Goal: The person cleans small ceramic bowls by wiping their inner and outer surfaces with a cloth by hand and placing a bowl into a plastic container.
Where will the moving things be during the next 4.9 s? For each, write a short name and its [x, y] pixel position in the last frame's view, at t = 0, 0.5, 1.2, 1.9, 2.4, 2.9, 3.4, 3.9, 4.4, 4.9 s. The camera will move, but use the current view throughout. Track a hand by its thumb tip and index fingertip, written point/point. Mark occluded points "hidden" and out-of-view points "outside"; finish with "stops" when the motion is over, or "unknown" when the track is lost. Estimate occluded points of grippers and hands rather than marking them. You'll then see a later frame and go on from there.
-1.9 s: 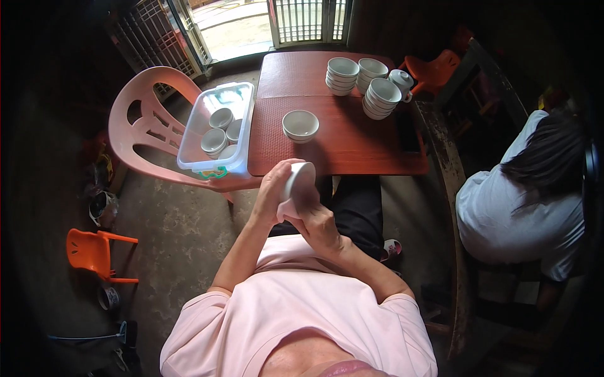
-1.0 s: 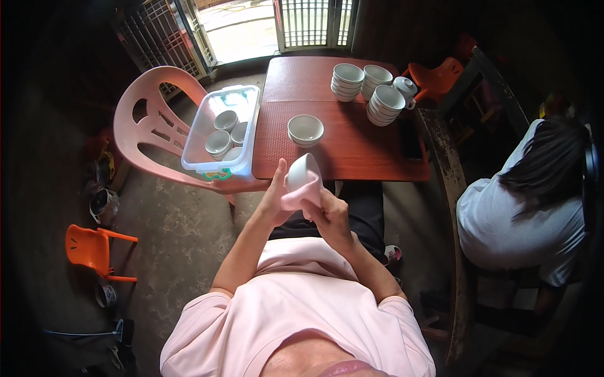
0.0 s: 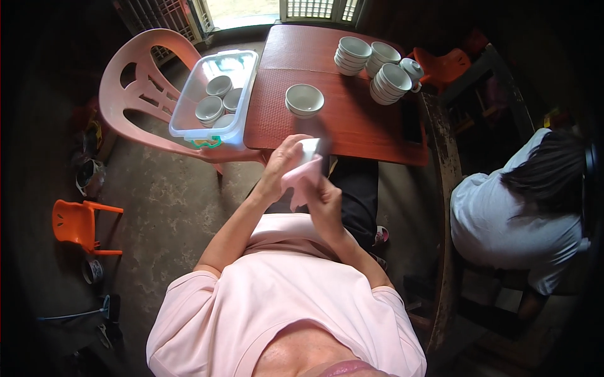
small white ceramic bowl: [305, 158] [302, 162] [300, 163] [313, 152] [307, 149] [314, 149] [316, 165] [311, 167] [318, 166] [325, 166]
pink cloth: [304, 179] [289, 185] [296, 184] [309, 174] [306, 168] [319, 170] [340, 163] [308, 166] [306, 177] [345, 153]
left hand: [300, 147]/[310, 139] [293, 139]/[312, 149] [293, 138]/[307, 148] [299, 150]/[316, 143] [292, 139]/[313, 146] [299, 151]/[311, 136] [311, 179]/[316, 144] [306, 166]/[313, 153] [312, 186]/[319, 169] [321, 190]/[325, 181]
right hand: [305, 179]/[300, 175] [295, 190]/[294, 177] [288, 191]/[291, 181] [311, 176]/[308, 172] [309, 174]/[307, 170] [326, 173]/[319, 165] [353, 150]/[335, 149] [319, 179]/[319, 159] [308, 163]/[308, 144] [336, 147]/[324, 145]

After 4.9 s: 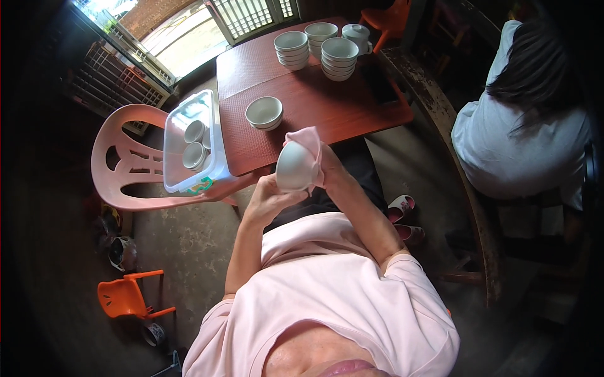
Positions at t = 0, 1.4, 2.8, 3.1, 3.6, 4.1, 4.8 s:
small white ceramic bowl: [296, 167] [264, 156] [298, 169] [293, 166] [284, 164] [271, 156] hidden
pink cloth: [311, 147] [280, 157] [316, 144] [314, 143] [307, 152] [281, 153] [272, 172]
left hand: [302, 191]/[303, 181] [259, 169]/[268, 150] [300, 195]/[305, 183] [284, 186]/[293, 172] [272, 176]/[285, 156] [278, 177]/[283, 158] [295, 184]/[292, 168]
right hand: [299, 145]/[288, 149] [283, 151]/[280, 133] [314, 142]/[303, 143] [310, 138]/[297, 141] [306, 146]/[290, 133] [287, 141]/[274, 131] [273, 174]/[266, 158]

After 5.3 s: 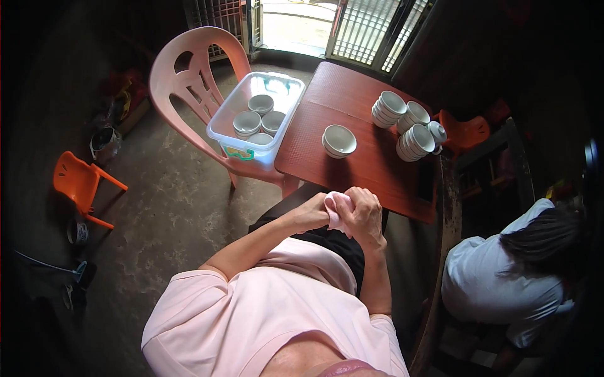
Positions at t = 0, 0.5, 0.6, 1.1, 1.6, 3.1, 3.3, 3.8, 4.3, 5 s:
small white ceramic bowl: hidden [337, 216] [347, 204] [346, 204] [346, 206] [346, 204] [334, 211] [337, 212] [340, 213] [345, 198]
pink cloth: [337, 209] [339, 211] [368, 204] [370, 208] [367, 208] [363, 201] [328, 197] [330, 204] [346, 203] [370, 201]
left hand: [342, 218]/[345, 215] [343, 218]/[343, 218] [339, 202]/[339, 200] [338, 207]/[338, 201] [336, 201]/[339, 196] [336, 199]/[338, 195] [338, 209]/[343, 195] [337, 208]/[339, 207] [338, 197]/[344, 194] [332, 183]/[341, 184]
right hand: [344, 196]/[347, 200] [350, 192]/[348, 207] [371, 195]/[361, 198] [378, 195]/[365, 193] [374, 186]/[357, 196] [371, 186]/[358, 190] [345, 185]/[346, 197] [349, 186]/[345, 198] [354, 186]/[354, 196] [377, 180]/[363, 183]

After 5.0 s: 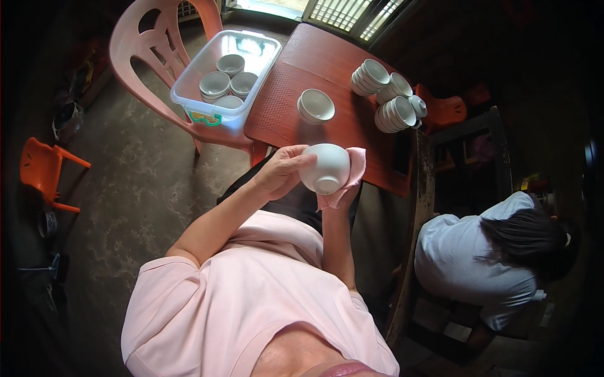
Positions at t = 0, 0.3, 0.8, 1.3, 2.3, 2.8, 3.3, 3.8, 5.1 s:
small white ceramic bowl: [325, 169] [321, 179] [322, 181] [322, 169] [322, 165] [319, 168] [319, 156] [321, 176] hidden
pink cloth: [351, 172] [330, 169] [334, 176] [339, 170] [347, 170] [342, 169] [321, 178] [334, 168] [309, 154]
left hand: [312, 153]/[321, 153] [317, 168]/[326, 164] [322, 179]/[324, 178] [312, 163]/[321, 158] [307, 152]/[319, 151] [307, 150]/[319, 154] [296, 138]/[322, 146] [311, 163]/[329, 157] [290, 139]/[310, 143]
right hand: [360, 151]/[345, 153] [342, 152]/[338, 161] [352, 161]/[343, 174] [349, 157]/[337, 160] [355, 153]/[340, 150] [354, 152]/[341, 144] [334, 181]/[332, 162] [350, 154]/[338, 145] [304, 171]/[306, 153]

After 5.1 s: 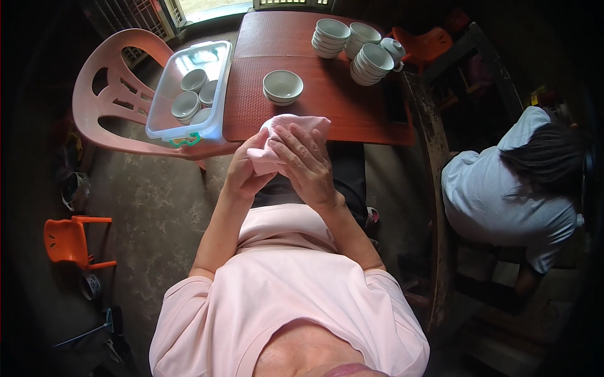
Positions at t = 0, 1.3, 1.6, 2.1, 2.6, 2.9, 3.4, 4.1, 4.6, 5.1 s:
small white ceramic bowl: hidden [276, 143] [271, 143] [267, 133] [265, 141] [269, 137] [262, 150] [258, 147] [263, 149] [260, 142]
pink cloth: [281, 139] [267, 166] [279, 160] [274, 156] [271, 165] [265, 164] [264, 171] [273, 155] [273, 175] [262, 169]
left hand: [259, 131]/[282, 127] [259, 121]/[296, 132] [255, 121]/[287, 130] [243, 112]/[279, 115] [250, 120]/[275, 124] [242, 122]/[272, 119] [246, 123]/[276, 122] [244, 113]/[270, 117] [248, 117]/[275, 117] [242, 114]/[276, 116]
right hand: [284, 158]/[276, 140] [264, 193]/[264, 155] [264, 199]/[260, 153] [268, 176]/[264, 153] [266, 180]/[261, 159] [268, 179]/[261, 160] [259, 184]/[254, 171] [266, 186]/[256, 159] [275, 177]/[263, 148] [263, 178]/[257, 163]

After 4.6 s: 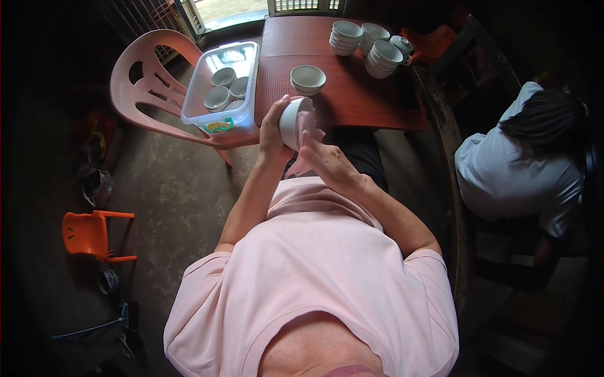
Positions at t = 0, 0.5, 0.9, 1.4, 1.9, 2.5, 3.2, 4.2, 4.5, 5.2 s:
small white ceramic bowl: [296, 123] [294, 117] [301, 119] [298, 124] [307, 117] [308, 108] [319, 124] [332, 123] [346, 129] [337, 119]
pink cloth: [307, 141] [296, 139] [304, 140] [307, 127] [289, 136] [320, 96] [331, 106] [342, 131] [362, 113] [373, 108]
left hand: [282, 98]/[305, 99] [278, 96]/[306, 97] [286, 95]/[314, 99] [285, 97]/[306, 105] [277, 104]/[309, 101] [313, 119]/[301, 88] [313, 138]/[319, 100] [322, 137]/[336, 106] [345, 153]/[340, 106] [324, 125]/[336, 116]
right hand: [309, 142]/[298, 120] [296, 148]/[293, 133] [303, 149]/[300, 134] [311, 142]/[296, 125] [295, 152]/[298, 137] [332, 107]/[311, 111] [340, 117]/[324, 120] [342, 141]/[340, 123] [362, 121]/[350, 126] [366, 127]/[367, 103]

